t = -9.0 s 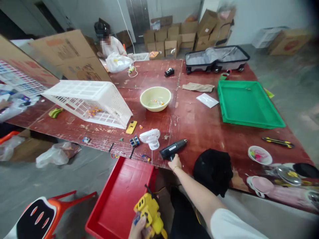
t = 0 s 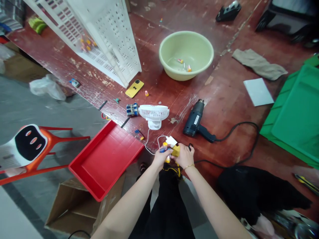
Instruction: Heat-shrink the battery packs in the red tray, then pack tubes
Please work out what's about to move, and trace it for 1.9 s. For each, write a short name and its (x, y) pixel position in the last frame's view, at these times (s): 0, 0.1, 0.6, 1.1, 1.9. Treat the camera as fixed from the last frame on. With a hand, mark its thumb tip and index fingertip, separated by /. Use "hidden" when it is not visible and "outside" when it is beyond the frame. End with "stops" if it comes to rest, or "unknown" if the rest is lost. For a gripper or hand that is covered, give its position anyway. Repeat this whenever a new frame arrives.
bunch of small blue and yellow tubes: (165, 152) (164, 153) (158, 162) (136, 167) (118, 179)
left hand: (174, 149)/(171, 145) (171, 150)/(168, 146) (165, 157)/(162, 154) (143, 162)/(143, 159) (123, 174)/(124, 169)
right hand: (176, 154)/(178, 145) (176, 154)/(177, 142) (170, 153)/(165, 139) (163, 143)/(166, 128) (152, 119)/(143, 107)

